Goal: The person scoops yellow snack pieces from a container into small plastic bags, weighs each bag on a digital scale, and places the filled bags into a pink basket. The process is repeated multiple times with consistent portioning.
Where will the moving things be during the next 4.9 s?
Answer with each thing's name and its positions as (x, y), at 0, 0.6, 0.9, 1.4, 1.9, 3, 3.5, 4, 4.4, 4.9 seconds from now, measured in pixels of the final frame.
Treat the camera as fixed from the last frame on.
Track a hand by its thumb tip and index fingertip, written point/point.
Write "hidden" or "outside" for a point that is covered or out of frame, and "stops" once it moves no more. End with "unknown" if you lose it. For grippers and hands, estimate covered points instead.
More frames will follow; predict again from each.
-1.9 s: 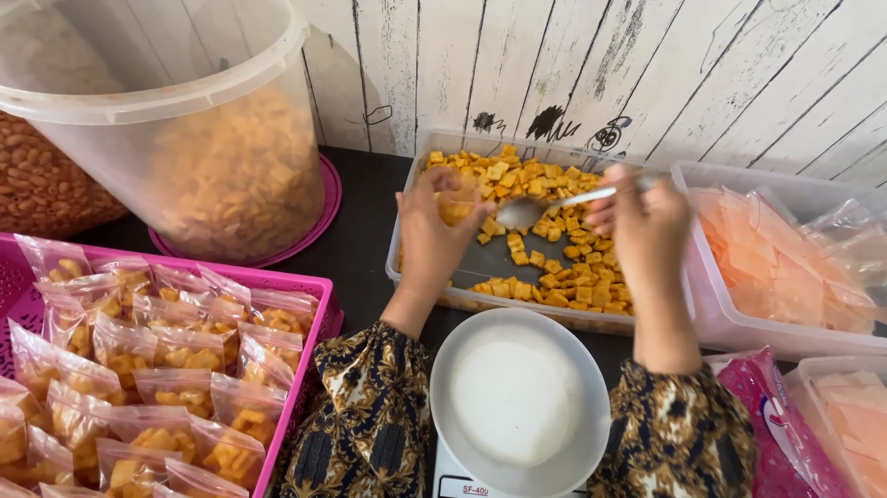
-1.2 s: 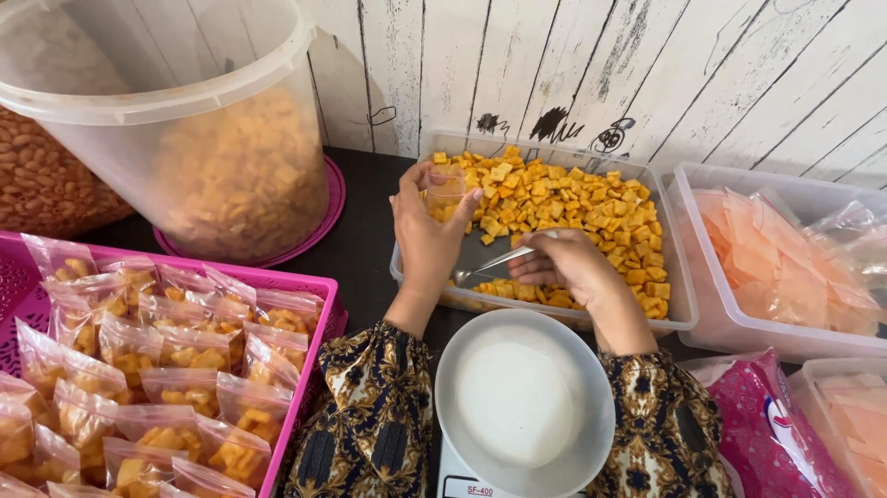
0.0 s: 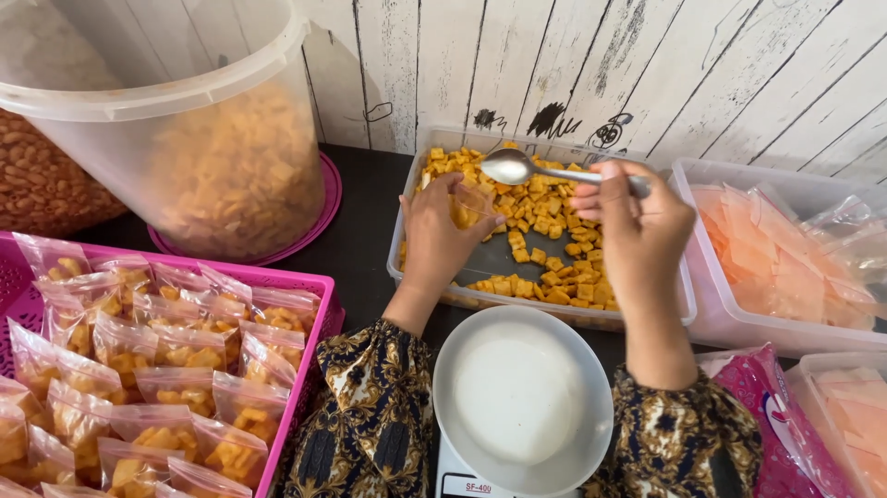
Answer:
metal spoon: (561, 173) (579, 249) (575, 244) (598, 183) (581, 183) (564, 287) stops
small clear zip bag for yellow snacks: (468, 210) (471, 211) (471, 210) (490, 222) (486, 221) (501, 248) (518, 242) (545, 293) (550, 378) (533, 336)
left hand: (495, 226)/(460, 182) (501, 226)/(464, 181) (500, 228)/(462, 179) (511, 241)/(484, 192) (515, 238)/(481, 188) (512, 227)/(505, 214) (506, 222)/(506, 211) (516, 259)/(514, 243) (533, 344)/(532, 327) (510, 306)/(505, 276)
right hand: (612, 168)/(594, 170) (614, 208)/(606, 228) (622, 202)/(609, 223) (678, 161)/(651, 175) (653, 158)/(626, 174) (506, 239)/(506, 231) (523, 227)/(523, 213) (583, 287)/(582, 268) (585, 354)/(589, 336) (559, 319)/(561, 299)

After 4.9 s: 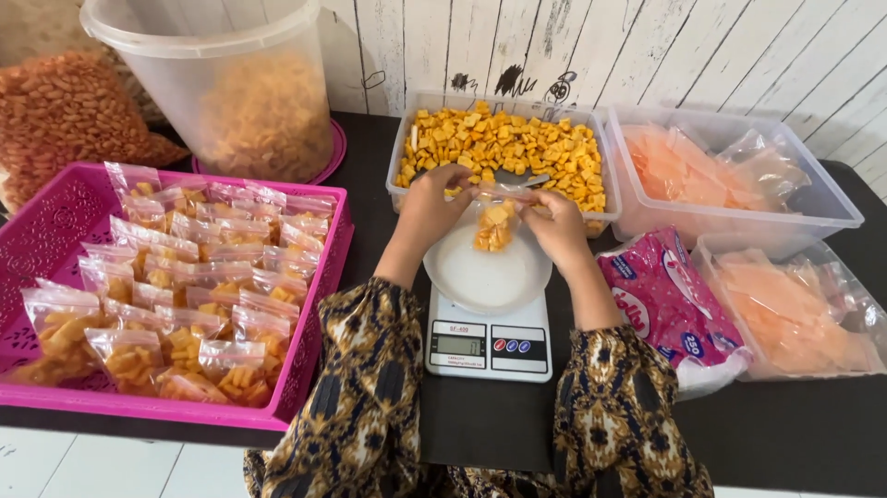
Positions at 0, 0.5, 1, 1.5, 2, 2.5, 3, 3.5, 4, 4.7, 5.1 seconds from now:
small clear zip bag for yellow snacks: (495, 221) (497, 221) (497, 221) (497, 221) (494, 222) (503, 199) (496, 200) (406, 228) (132, 262) (62, 183) (116, 199)
left hand: (476, 196)/(472, 176) (424, 216)/(418, 204) (435, 221)/(427, 209) (440, 195)/(434, 179) (484, 204)/(488, 186) (495, 180)/(501, 172) (478, 180)/(479, 170) (387, 197)/(386, 187) (85, 226)/(87, 216) (20, 155)/(23, 148) (89, 185)/(100, 182)
right hand: (514, 210)/(515, 198) (542, 244)/(552, 229) (557, 245)/(564, 229) (556, 217)/(559, 204) (506, 206)/(504, 189) (520, 186)/(519, 180) (524, 178)/(525, 173) (456, 205)/(461, 201) (186, 226)/(192, 216) (97, 184)/(98, 177) (125, 191)/(137, 194)

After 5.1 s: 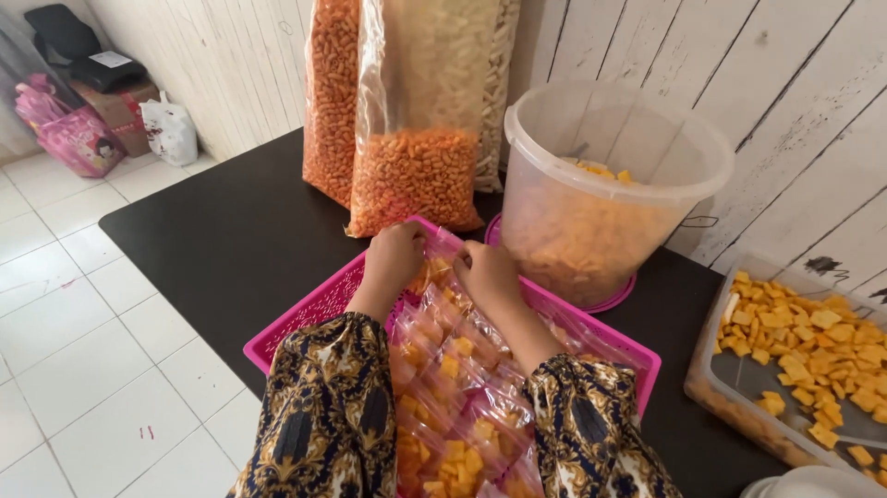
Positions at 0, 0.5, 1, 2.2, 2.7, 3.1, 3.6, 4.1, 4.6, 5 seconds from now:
left hand: (421, 242)/(427, 240) (418, 249)/(427, 232) (488, 282)/(499, 269) outside outside outside outside outside outside outside
right hand: (448, 262)/(452, 265) (473, 265)/(469, 262) (586, 322)/(573, 313) outside outside outside outside outside outside unknown

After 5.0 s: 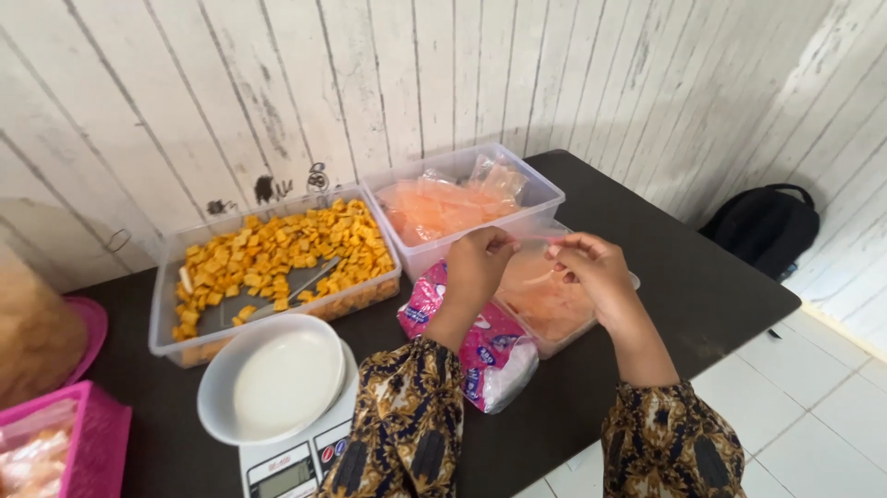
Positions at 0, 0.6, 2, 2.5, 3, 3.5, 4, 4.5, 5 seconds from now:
metal spoon: (297, 290) (297, 290) (297, 290) (297, 290) (290, 295) (259, 272) (277, 289) (284, 227) (263, 236)
small clear zip bag for yellow snacks: (532, 259) (429, 308) (238, 268) (238, 270) (185, 274) (149, 274) (149, 275) (189, 276) (202, 281)
left hand: (514, 249)/(512, 240) (412, 283)/(422, 275) (259, 280)/(232, 237) (251, 277)/(240, 248) (203, 269)/(172, 253) (162, 261)/(132, 255) (164, 262)/(130, 256) (216, 273)/(183, 252) (228, 282)/(202, 256)
right hand: (554, 252)/(555, 244) (443, 291)/(441, 280) (240, 258)/(237, 255) (249, 257)/(246, 253) (310, 274)/(308, 280) (273, 251)/(279, 252) (279, 260)/(285, 272) (314, 194)/(311, 207) (279, 200)/(280, 213)

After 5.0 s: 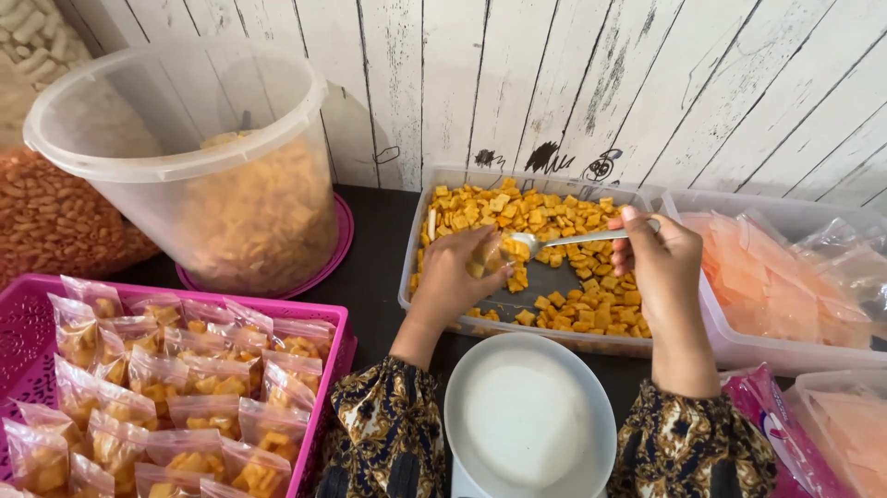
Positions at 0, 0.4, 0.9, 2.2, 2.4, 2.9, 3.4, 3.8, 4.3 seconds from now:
metal spoon: (575, 239) (555, 240) (579, 223) (592, 250) (604, 233) (558, 238) (544, 238) (546, 229) (539, 275)
small clear zip bag for yellow snacks: (484, 257) (490, 260) (472, 246) (458, 234) (481, 253) (489, 261) (486, 263) (473, 252) (454, 236)
left hand: (512, 273)/(494, 228) (509, 280)/(486, 227) (488, 254)/(463, 217) (477, 236)/(450, 208) (499, 260)/(477, 221) (510, 277)/(488, 232) (504, 281)/(479, 222) (493, 264)/(466, 220) (482, 239)/(438, 205)
right hand: (627, 210)/(613, 223) (591, 220)/(586, 230) (642, 206)/(628, 218) (645, 225)/(636, 237) (660, 207)/(646, 221) (597, 215)/(589, 231) (584, 221)/(576, 235) (609, 210)/(594, 224) (583, 236)/(574, 251)

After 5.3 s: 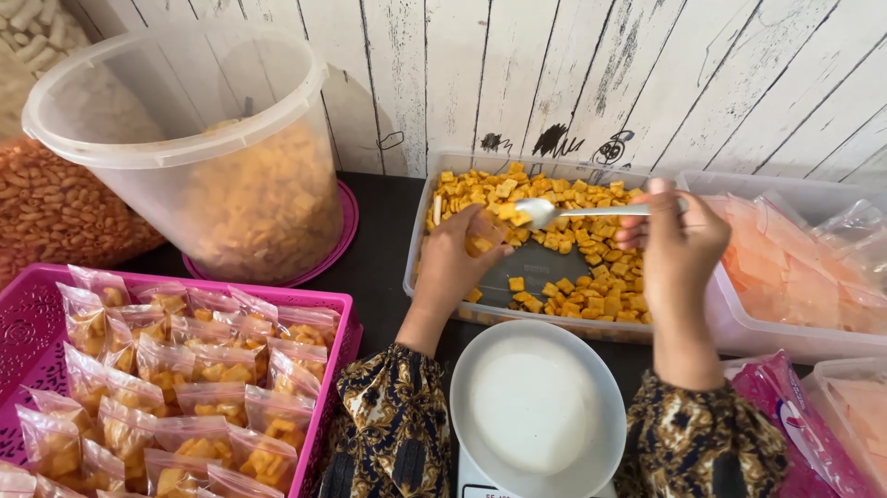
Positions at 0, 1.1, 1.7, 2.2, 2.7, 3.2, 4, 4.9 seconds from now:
metal spoon: (588, 212) hidden (528, 286) stops
small clear zip bag for yellow snacks: (484, 238) (492, 266) (509, 260) (506, 270) (528, 253) (555, 285) (524, 360) (529, 385)
left hand: (510, 252)/(476, 204) (523, 255)/(498, 236) (504, 244)/(503, 235) (512, 247)/(512, 237) (513, 234)/(512, 226) (533, 255)/(534, 244) (491, 320)/(494, 297) (421, 387)/(418, 373)
right hand: (655, 185)/(636, 200) (492, 283)/(496, 271) (521, 242)/(519, 233) (518, 243)/(514, 240) (547, 232)/(547, 225) (588, 259)/(588, 249) (561, 330)/(563, 307) (637, 393)/(643, 377)

